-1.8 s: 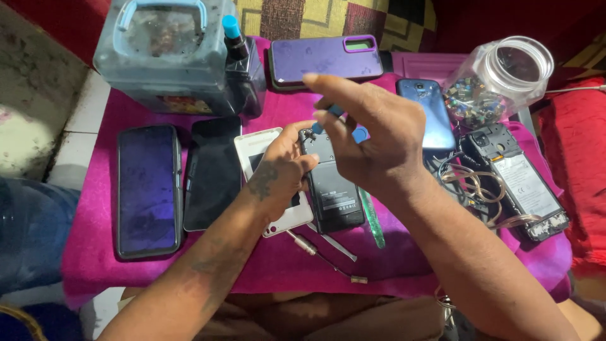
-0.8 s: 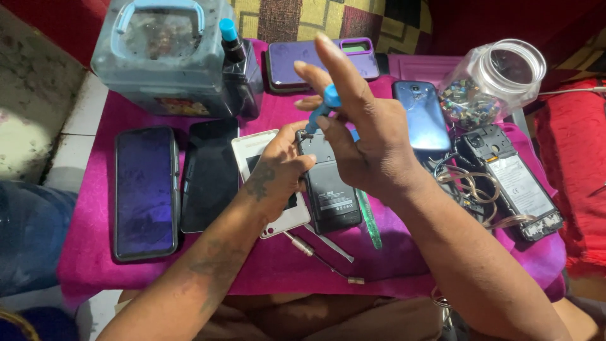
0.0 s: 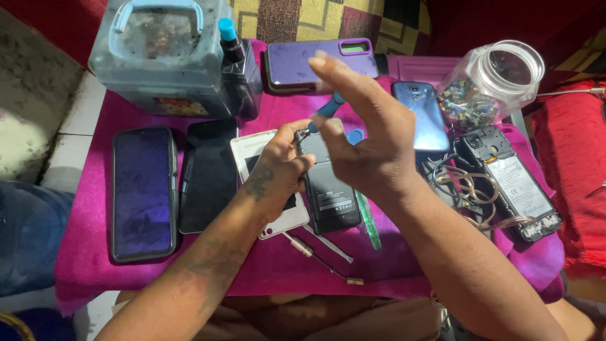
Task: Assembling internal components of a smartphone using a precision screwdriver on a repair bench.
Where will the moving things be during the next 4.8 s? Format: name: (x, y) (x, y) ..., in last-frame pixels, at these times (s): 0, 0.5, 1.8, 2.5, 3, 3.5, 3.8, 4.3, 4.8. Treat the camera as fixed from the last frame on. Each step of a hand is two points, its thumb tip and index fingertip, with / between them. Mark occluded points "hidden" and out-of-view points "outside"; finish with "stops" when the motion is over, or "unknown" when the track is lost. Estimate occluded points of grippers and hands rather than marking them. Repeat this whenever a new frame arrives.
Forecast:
blue precision screwdriver: (325, 114) (323, 115) (322, 114) (325, 111) (328, 111) (329, 110) (331, 110) (337, 109) (378, 85)
right hand: (324, 110)/(322, 66) (323, 110)/(313, 82) (322, 103)/(320, 75) (333, 114)/(337, 51) (333, 106)/(347, 40) (333, 109)/(351, 41) (333, 107)/(341, 48) (341, 98)/(366, 34) (390, 63)/outside

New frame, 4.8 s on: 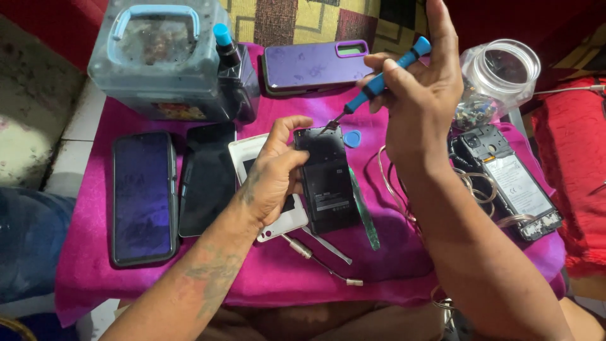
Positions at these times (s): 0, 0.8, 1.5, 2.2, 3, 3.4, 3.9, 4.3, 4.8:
blue precision screwdriver: (373, 88) (362, 96) (350, 106) (375, 89) (336, 119) (332, 119) (331, 118) (320, 116) (319, 117)
left hand: (306, 157)/(313, 125) (314, 144)/(316, 153) (315, 142)/(327, 142) (304, 136)/(310, 105) (301, 152)/(315, 123) stops
right hand: (383, 66)/(437, 1) (374, 75)/(407, 21) (348, 85)/(378, 26) (388, 69)/(421, 13) (347, 108)/(359, 87) (341, 106)/(348, 88) (338, 108)/(348, 86) (319, 110)/(321, 72) (314, 97)/(316, 74)

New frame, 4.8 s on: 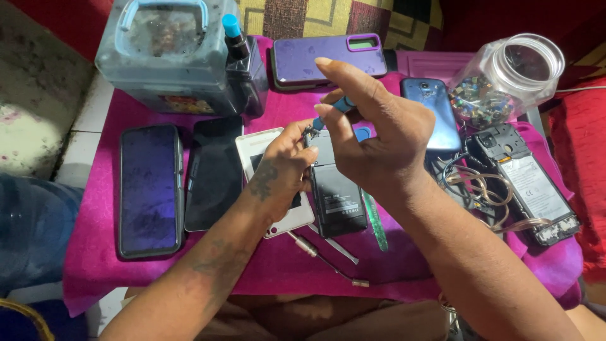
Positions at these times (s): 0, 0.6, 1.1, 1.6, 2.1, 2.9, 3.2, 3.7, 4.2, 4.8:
left hand: (314, 151)/(322, 117) (315, 156)/(326, 126) (316, 150)/(326, 124) (316, 152)/(323, 124) (316, 152)/(323, 125) (315, 152)/(314, 127) (316, 154)/(317, 134) stops
right hand: (325, 92)/(329, 68) (327, 105)/(332, 46) (322, 103)/(314, 80) (336, 97)/(332, 56) (328, 100)/(319, 63) (315, 110)/(315, 82) (332, 100)/(332, 60) (330, 106)/(316, 68) (320, 105)/(315, 73) (331, 107)/(335, 47)

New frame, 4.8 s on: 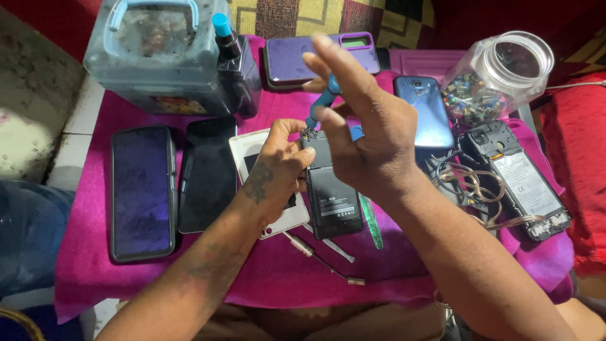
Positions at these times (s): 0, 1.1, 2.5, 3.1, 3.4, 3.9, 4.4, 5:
blue precision screwdriver: (320, 105) (322, 110) (332, 105) (336, 102) (338, 102) (337, 101) (328, 103) (322, 112)
right hand: (323, 104)/(327, 44) (324, 98)/(317, 66) (341, 103)/(341, 44) (348, 99)/(349, 40) (348, 99)/(349, 41) (340, 90)/(347, 41) (325, 96)/(333, 53) (318, 100)/(319, 66)

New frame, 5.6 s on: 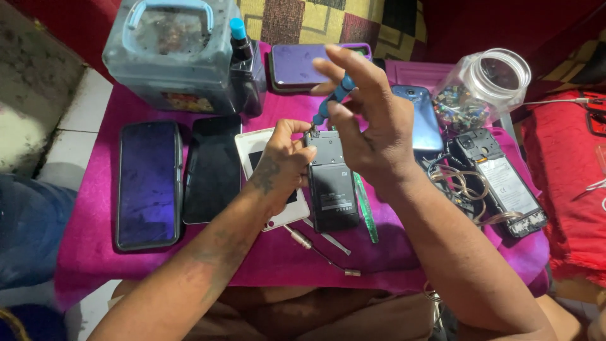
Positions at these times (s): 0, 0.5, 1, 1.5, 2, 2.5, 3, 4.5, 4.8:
blue precision screwdriver: (329, 104) (327, 111) (331, 107) (320, 106) (327, 105) (346, 96) (342, 100) (346, 103) (345, 103)
right hand: (339, 105)/(334, 55) (330, 107)/(329, 56) (328, 98)/(330, 55) (313, 104)/(307, 73) (324, 102)/(319, 70) (351, 91)/(380, 25) (343, 100)/(349, 45) (354, 88)/(366, 52) (352, 87)/(365, 55)

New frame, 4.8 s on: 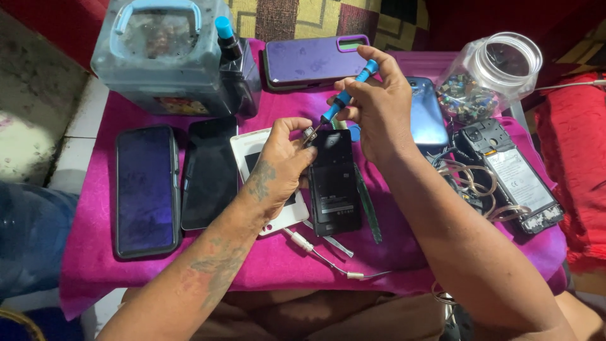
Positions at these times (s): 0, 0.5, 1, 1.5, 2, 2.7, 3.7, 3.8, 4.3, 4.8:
blue precision screwdriver: (341, 100) (391, 90) (357, 116) (343, 126) (346, 125) (356, 124) (354, 118) (352, 119) (346, 118) (338, 115)
opened smartphone with black battery: (334, 182) (333, 182) (329, 167) (327, 162) (330, 168) stops
left hand: (317, 150)/(311, 124) (316, 158)/(310, 123) (298, 144)/(294, 116) (299, 141)/(299, 116) (307, 154)/(305, 115) (308, 151)/(302, 116) (316, 162)/(321, 124) stops
right hand: (346, 83)/(359, 49) (412, 58)/(455, 7) (366, 100)/(388, 66) (353, 110)/(367, 87) (355, 109)/(370, 82) (362, 107)/(379, 79) (364, 103)/(379, 77) (360, 104)/(378, 77) (354, 104)/(369, 75) (340, 101)/(353, 71)

